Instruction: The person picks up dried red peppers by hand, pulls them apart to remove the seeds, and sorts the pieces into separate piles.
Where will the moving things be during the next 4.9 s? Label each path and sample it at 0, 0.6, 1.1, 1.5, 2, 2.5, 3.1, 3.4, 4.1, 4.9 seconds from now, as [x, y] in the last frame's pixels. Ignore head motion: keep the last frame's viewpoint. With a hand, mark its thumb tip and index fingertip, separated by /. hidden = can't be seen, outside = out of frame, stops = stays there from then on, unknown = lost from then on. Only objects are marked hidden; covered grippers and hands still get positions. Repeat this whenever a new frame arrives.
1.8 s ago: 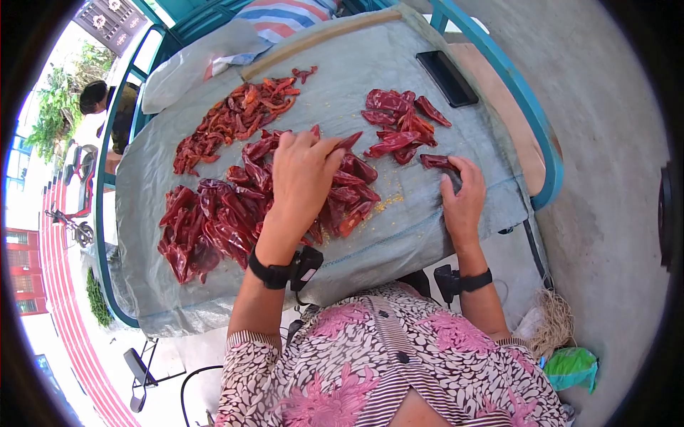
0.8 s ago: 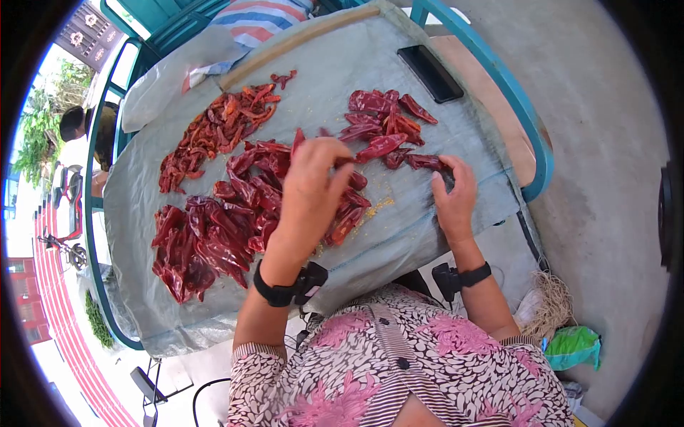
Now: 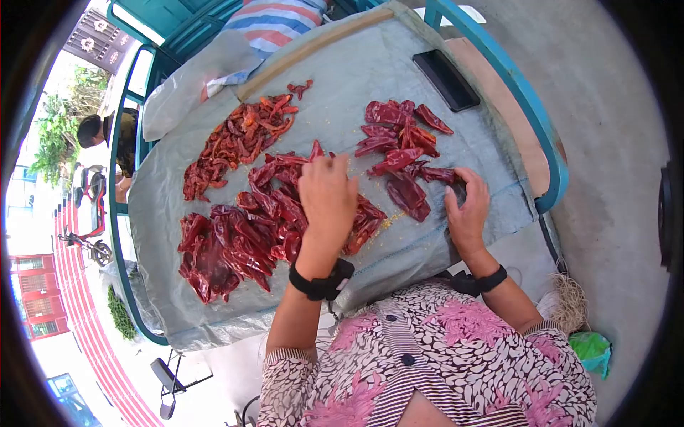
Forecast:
dried red pepper: [316, 151] [316, 151] [316, 151] [326, 151] [354, 200] [427, 171] hidden hidden hidden hidden
dried red pepper: hidden hidden hidden hidden hidden [350, 188] [364, 190] [425, 173] [427, 169] hidden
dried red pepper: hidden hidden hidden hidden hidden hidden hidden hidden [361, 204] [392, 192]
left hand: [357, 183]/[352, 156] [377, 189]/[390, 153] [326, 177]/[324, 159] [334, 174]/[323, 154] [356, 215]/[351, 173] [340, 209]/[343, 186] [342, 206]/[339, 182] [333, 202]/[334, 189] [362, 214]/[357, 186] [374, 205]/[378, 186]
right hand: [448, 192]/[457, 169] [444, 194]/[460, 165] [436, 181]/[444, 166] [433, 203]/[435, 184] [386, 200]/[374, 180] [436, 180]/[435, 160] [382, 196]/[375, 182] [440, 170]/[438, 150] [439, 176]/[438, 153] [392, 208]/[388, 183]

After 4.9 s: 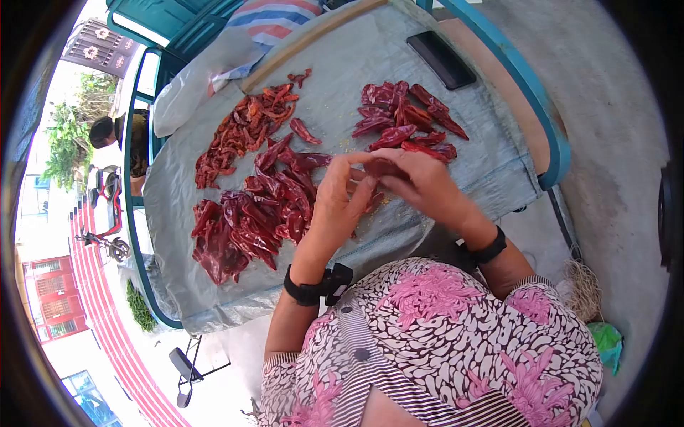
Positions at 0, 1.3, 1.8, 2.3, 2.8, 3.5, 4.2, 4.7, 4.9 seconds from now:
dried red pepper: [383, 168] [411, 152] [412, 151] hidden hidden hidden hidden hidden hidden
dried red pepper: [364, 210] [364, 210] [368, 205] [375, 181] [406, 149] hidden hidden hidden hidden
left hand: [366, 181]/[369, 163] [353, 193]/[360, 180] [365, 211]/[363, 196] [363, 188]/[364, 175] [305, 166]/[307, 155] [318, 155]/[316, 141] [325, 148]/[313, 134] [345, 155]/[338, 141] [356, 174]/[351, 154]
right hand: [383, 183]/[377, 159] [424, 168]/[420, 148] [415, 164]/[412, 137] [382, 186]/[378, 168] [415, 158]/[408, 135] [424, 139]/[420, 122] [373, 143]/[364, 112] [351, 143]/[353, 116] [352, 134]/[352, 109]

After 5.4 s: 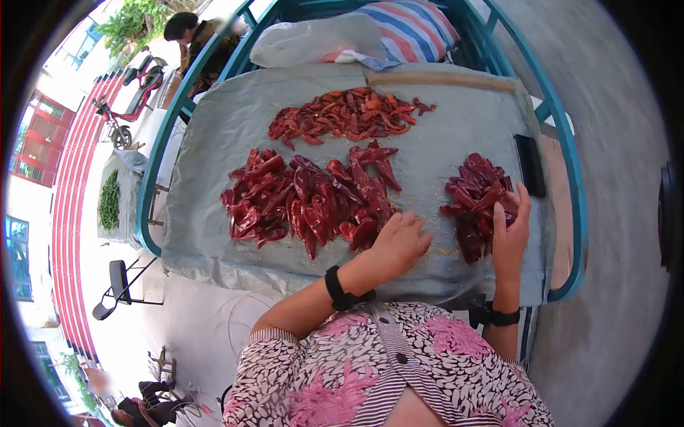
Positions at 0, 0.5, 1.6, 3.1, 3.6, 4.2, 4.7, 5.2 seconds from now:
left hand: [415, 252]/[426, 240] [417, 219]/[421, 207] [393, 197]/[399, 187] [427, 228]/[437, 217] [395, 225]/[396, 210] [394, 229]/[403, 219] [344, 188]/[352, 173] [360, 182]/[366, 174]
right hand: [497, 206]/[515, 182] [441, 228]/[447, 196] [485, 206]/[492, 187] [435, 174]/[439, 161] [471, 191]/[472, 164] [413, 220]/[415, 189] [460, 201]/[464, 181] [431, 223]/[435, 199]

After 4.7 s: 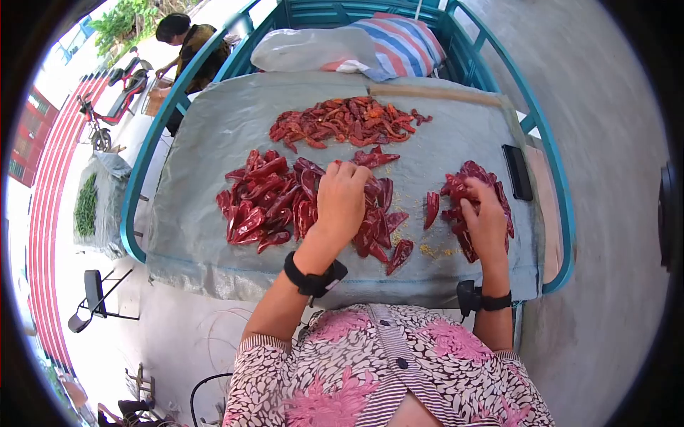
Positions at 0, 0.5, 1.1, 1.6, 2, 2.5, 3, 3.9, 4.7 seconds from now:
dried red pepper: [378, 159] [378, 159] [378, 159] [378, 159] [382, 163] [413, 192] [446, 171] [456, 154] hidden
dried red pepper: hidden hidden hidden hidden hidden hidden [409, 187] [439, 174] hidden
left hand: [357, 188]/[366, 173] [372, 183]/[378, 175] [389, 204]/[390, 192] [410, 207]/[419, 207] [364, 172]/[365, 157] [399, 196]/[404, 186] [384, 202]/[391, 182] [354, 173]/[365, 165] [387, 188]/[404, 172]
right hand: [465, 200]/[469, 181] [440, 221]/[443, 198] [464, 202]/[468, 186] [435, 209]/[431, 186] [464, 194]/[469, 172] [424, 206]/[424, 185] [462, 185]/[464, 171] [453, 178]/[458, 162] [435, 192]/[434, 179]

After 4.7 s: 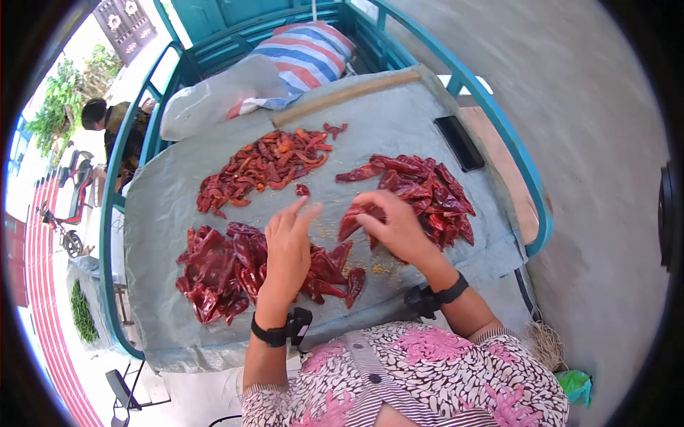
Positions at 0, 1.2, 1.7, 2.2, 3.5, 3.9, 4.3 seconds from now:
dried red pepper: hidden [326, 265] [339, 243] hidden hidden hidden hidden
dried red pepper: hidden hidden hidden [332, 248] [353, 222] stops
left hand: [310, 232]/[319, 211] [313, 268]/[319, 244] [318, 254]/[315, 232] [324, 263]/[318, 234] [329, 287]/[314, 251] [322, 303]/[322, 276] [315, 294]/[315, 289]
right hand: [360, 216]/[356, 202] [359, 233]/[353, 219] [339, 260]/[331, 234] [351, 256]/[345, 229] [351, 274]/[342, 245] [367, 262]/[357, 245] [373, 280]/[364, 272]

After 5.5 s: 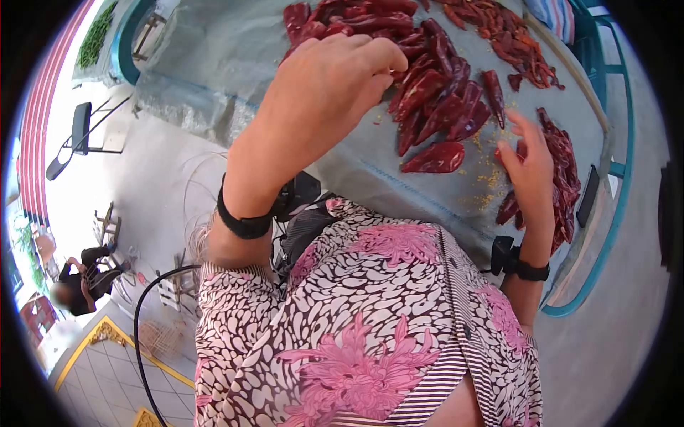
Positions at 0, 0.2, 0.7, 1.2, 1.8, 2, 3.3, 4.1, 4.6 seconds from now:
dried red pepper: [494, 96] [494, 96] [494, 96] [497, 99] [546, 147] hidden hidden hidden hidden
dried red pepper: [470, 121] [471, 119] [526, 153] [554, 143] [554, 143] [558, 156] [536, 148] hidden hidden
dried red pepper: [434, 159] [434, 159] [434, 159] [434, 159] [517, 125] stops
dried red pepper: hidden hidden [473, 126] [473, 126] [495, 117] [541, 102] stops
dried red pepper: hidden hidden hidden hidden hidden hidden [452, 88] [452, 88] [463, 102]
left hand: [386, 78]/[399, 63] [382, 83]/[395, 70] [408, 96]/[419, 88] [449, 150]/[464, 139] [484, 138]/[497, 123] [475, 130]/[490, 119] [460, 154]/[456, 135] [440, 136]/[441, 114] [427, 119]/[425, 95]
right hand: [504, 145]/[509, 113] [485, 137]/[485, 97] [535, 178]/[539, 147] [507, 124]/[517, 99] [542, 178]/[559, 157] [530, 173]/[545, 150] [518, 178]/[522, 159] [502, 171]/[508, 151] [506, 171]/[519, 149]

